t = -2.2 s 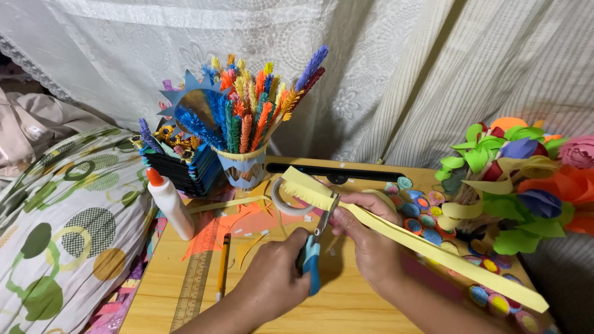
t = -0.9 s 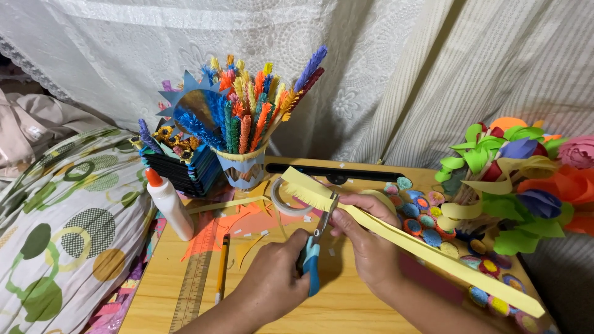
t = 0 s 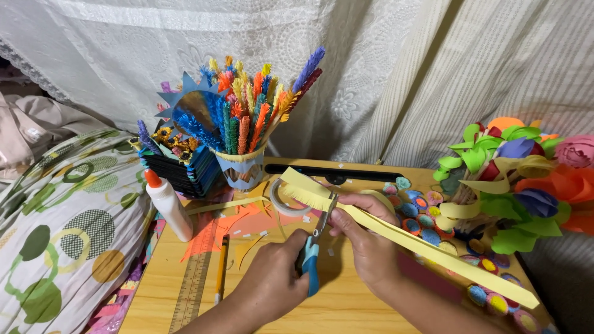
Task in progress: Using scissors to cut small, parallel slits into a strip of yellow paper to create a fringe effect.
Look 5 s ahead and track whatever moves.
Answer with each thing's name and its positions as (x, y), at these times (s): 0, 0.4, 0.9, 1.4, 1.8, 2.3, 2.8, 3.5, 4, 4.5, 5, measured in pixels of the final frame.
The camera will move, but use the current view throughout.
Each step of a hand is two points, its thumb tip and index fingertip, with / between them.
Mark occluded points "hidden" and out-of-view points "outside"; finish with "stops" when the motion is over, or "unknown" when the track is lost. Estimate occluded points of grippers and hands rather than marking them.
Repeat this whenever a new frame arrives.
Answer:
long folded yellow paper strip with fringe: (408, 240) (406, 238) (405, 237) (405, 237) (404, 235) (404, 234) (405, 236) (402, 236) (400, 235) stops

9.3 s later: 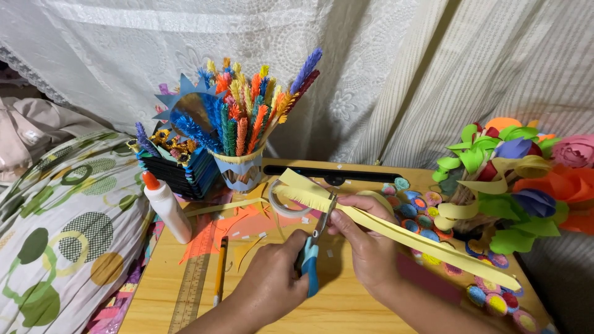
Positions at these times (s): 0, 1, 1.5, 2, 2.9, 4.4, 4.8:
long folded yellow paper strip with fringe: (395, 231) (395, 231) (394, 230) (393, 229) (393, 229) (393, 228) (409, 220)
left hand: (305, 271)/(308, 255) (308, 273)/(309, 257) (307, 274)/(304, 263) (311, 274)/(309, 264) (310, 275)/(313, 264) (307, 274)/(305, 265) (290, 278)/(300, 252)
right hand: (335, 214)/(339, 203) (335, 214)/(339, 204) (334, 217)/(338, 206) (336, 216)/(340, 205) (337, 216)/(341, 207) (335, 215)/(338, 207) (348, 200)/(352, 191)

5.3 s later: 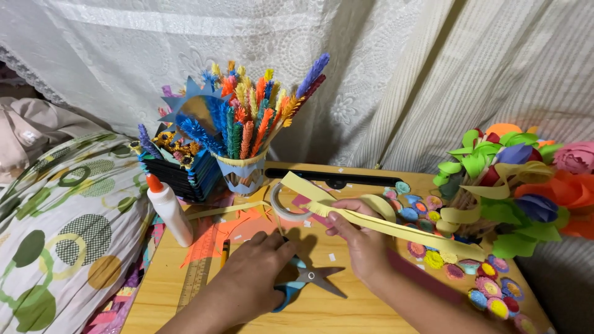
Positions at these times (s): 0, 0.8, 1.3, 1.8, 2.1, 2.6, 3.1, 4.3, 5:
long folded yellow paper strip with fringe: (394, 229) (380, 220) (383, 218) (378, 220) (373, 218) (373, 218) (368, 218) (358, 218) (369, 219)
left hand: (283, 289)/(300, 247) (285, 276)/(286, 277) (289, 241)/(302, 229) (313, 234)/(310, 232) (291, 227)/(290, 232) (279, 211)/(285, 216) (269, 198)/(283, 207) (282, 213)/(283, 216) (274, 210)/(272, 210)
right hand: (331, 215)/(332, 210) (327, 216)/(326, 209) (330, 217)/(326, 211) (323, 229)/(319, 226) (331, 216)/(325, 212) stops

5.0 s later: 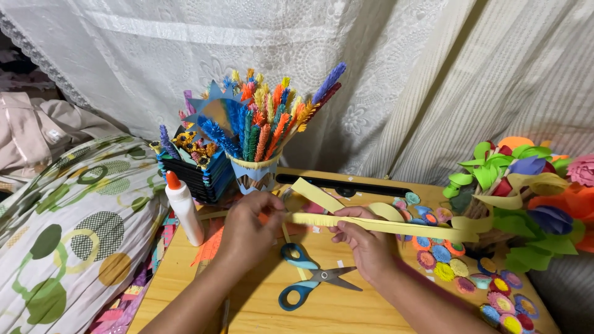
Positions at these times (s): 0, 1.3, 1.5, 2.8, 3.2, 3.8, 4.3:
long folded yellow paper strip with fringe: (379, 225) (374, 241) (373, 241) (332, 202) (331, 200) (329, 198) (323, 194)
left hand: (284, 213)/(283, 213) (319, 238)/(319, 238) (315, 238)/(315, 237) (271, 206)/(271, 208) (272, 208)/(272, 210) stops
right hand: (339, 223)/(336, 216) (327, 241)/(321, 235) (333, 239)/(325, 235) (370, 201)/(382, 171) (394, 194)/(371, 181) (381, 194)/(374, 185) (378, 202)/(374, 179)

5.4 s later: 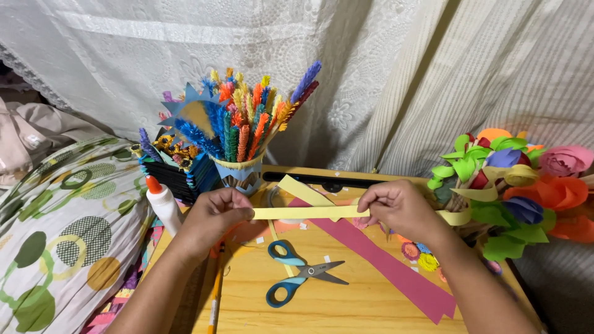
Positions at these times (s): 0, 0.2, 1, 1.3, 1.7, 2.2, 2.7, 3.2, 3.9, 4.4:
long folded yellow paper strip with fringe: (311, 212) (308, 220) (307, 227) (307, 228) (331, 214) (363, 226) (366, 223) (366, 210) (397, 211) (414, 207)
left hand: (253, 211)/(253, 212) (249, 208)/(249, 208) (249, 211)/(250, 210) (249, 211)/(250, 209) (263, 215)/(261, 210) (288, 229)/(294, 225) (288, 231)/(290, 229) (263, 224)/(268, 219) (299, 291)/(286, 277) (281, 287)/(280, 283)
right hand: (370, 205)/(360, 214) (372, 228)/(357, 227) (369, 235)/(357, 241) (359, 244)/(357, 240) (329, 206)/(326, 188) (307, 230)/(302, 221) (313, 227)/(305, 219) (336, 202)/(328, 200) (336, 205)/(334, 196) (353, 193)/(351, 187)

